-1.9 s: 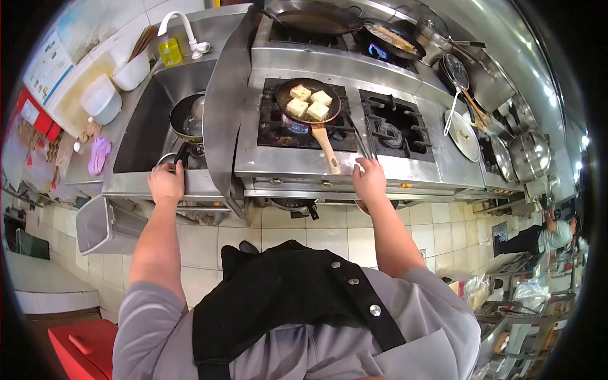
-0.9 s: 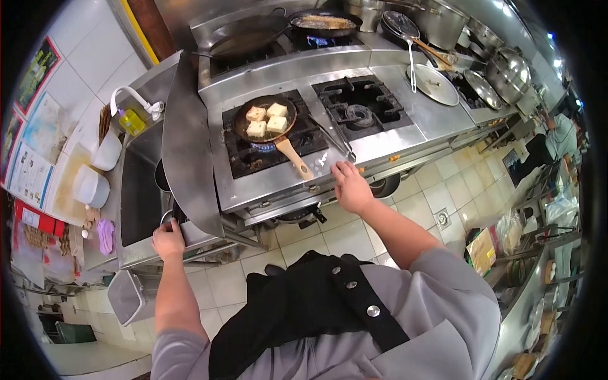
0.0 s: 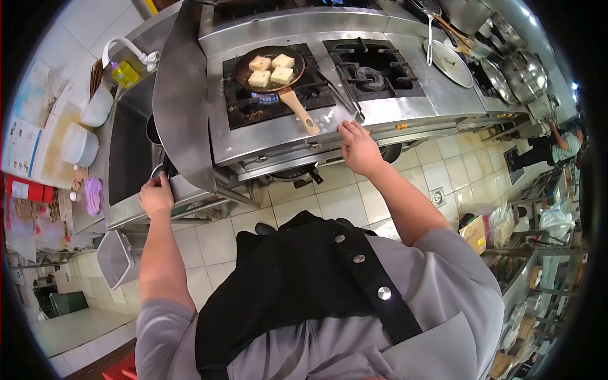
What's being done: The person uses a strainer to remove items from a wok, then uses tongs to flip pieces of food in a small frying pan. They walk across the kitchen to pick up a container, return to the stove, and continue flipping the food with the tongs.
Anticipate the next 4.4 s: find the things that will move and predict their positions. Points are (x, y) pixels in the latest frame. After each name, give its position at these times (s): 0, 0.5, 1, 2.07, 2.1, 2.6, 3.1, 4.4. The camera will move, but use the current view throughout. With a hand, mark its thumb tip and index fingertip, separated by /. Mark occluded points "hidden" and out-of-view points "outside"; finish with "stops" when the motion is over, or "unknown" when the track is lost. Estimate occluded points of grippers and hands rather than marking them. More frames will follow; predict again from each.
metal tongs: (343, 98) (338, 87) (377, 118) (367, 141) (367, 139) (358, 145) (356, 139) (359, 138)
right hand: (345, 146)/(341, 127) (347, 104)/(357, 92) (367, 137)/(371, 137) (364, 161)/(373, 158) (364, 158)/(374, 155) (351, 168)/(360, 165) (348, 161)/(357, 160) (355, 163)/(363, 155)

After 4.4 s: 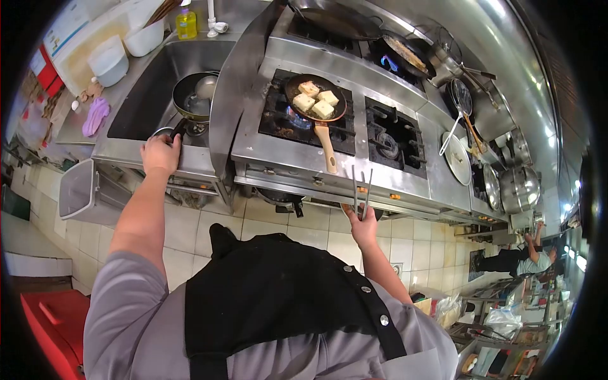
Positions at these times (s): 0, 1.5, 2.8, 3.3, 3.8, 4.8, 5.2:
metal tongs: (361, 192) (424, 158) (402, 179) (398, 186) (397, 178) (364, 190) (408, 172)
right hand: (349, 211)/(357, 208) (388, 153)/(397, 152) (372, 186)/(378, 189) (367, 192)/(370, 195) (368, 172)/(379, 169) (346, 211)/(351, 217) (374, 176)/(382, 175)

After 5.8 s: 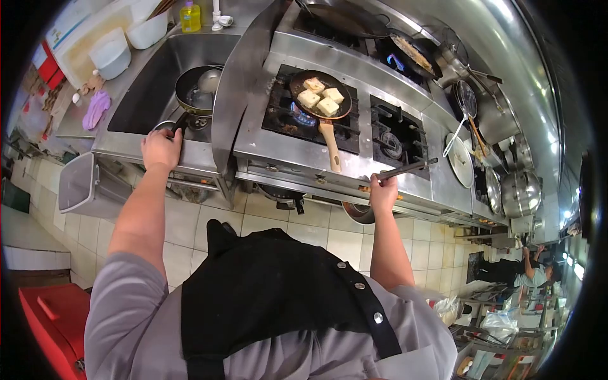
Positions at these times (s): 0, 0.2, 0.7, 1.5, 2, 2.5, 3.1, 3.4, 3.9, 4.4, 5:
metal tongs: (407, 169) (409, 172) (384, 180) (402, 174) (406, 172) (384, 171) (405, 145) (394, 143) (395, 145) (382, 131) (336, 111)
right hand: (372, 175)/(380, 174) (375, 174)/(382, 173) (355, 202)/(362, 202) (370, 173)/(378, 171) (372, 175)/(379, 172) (362, 191)/(366, 191) (381, 156)/(380, 164) (376, 160)/(376, 167) (376, 159)/(375, 166) (376, 150)/(372, 159) (349, 128)/(357, 115)

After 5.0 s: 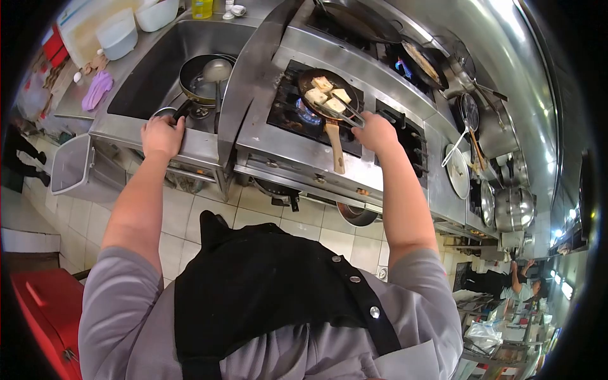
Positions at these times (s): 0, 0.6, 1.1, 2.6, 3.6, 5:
metal tongs: (344, 113) (332, 104) (338, 99) (362, 110) (388, 155) (389, 157)
right hand: (355, 131)/(364, 119) (350, 117)/(354, 113) (353, 115)/(360, 109) (374, 128)/(382, 119) (384, 165)/(377, 170) (389, 165)/(377, 170)

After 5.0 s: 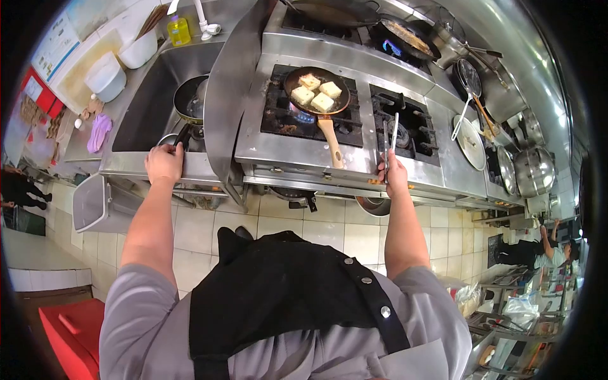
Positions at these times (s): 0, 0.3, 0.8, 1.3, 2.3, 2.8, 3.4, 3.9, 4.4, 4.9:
metal tongs: (390, 141) (390, 141) (391, 141) (390, 140) (390, 140) (391, 141) (390, 140) (387, 138) (369, 118) (347, 108)
right hand: (391, 149)/(381, 157) (392, 150)/(382, 157) (392, 150)/(382, 156) (392, 150)/(382, 157) (392, 150)/(382, 155) (394, 150)/(383, 157) (395, 150)/(382, 157) (393, 149)/(382, 156) (376, 140)/(386, 132) (361, 119)/(368, 107)

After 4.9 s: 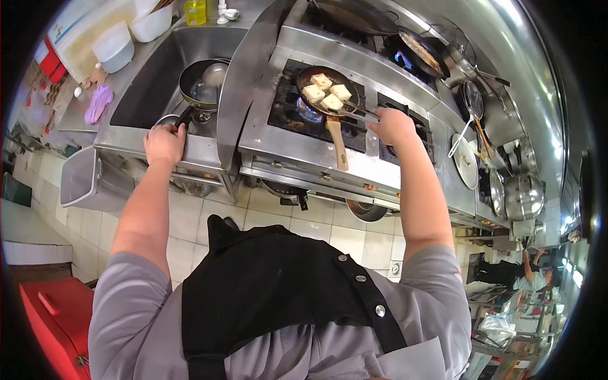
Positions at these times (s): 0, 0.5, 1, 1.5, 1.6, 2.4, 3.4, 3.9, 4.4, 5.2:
metal tongs: (358, 113) (350, 108) (355, 109) (351, 112) (352, 112) (349, 110) (359, 96) (337, 86) (345, 85) (334, 86)
right hand: (370, 126)/(378, 115) (370, 117)/(374, 114) (374, 118)/(376, 124) (365, 122)/(373, 113) (365, 122)/(374, 114) (367, 114)/(377, 108) (377, 105)/(382, 98) (351, 96)/(358, 91) (358, 91)/(359, 96) (350, 97)/(355, 94)

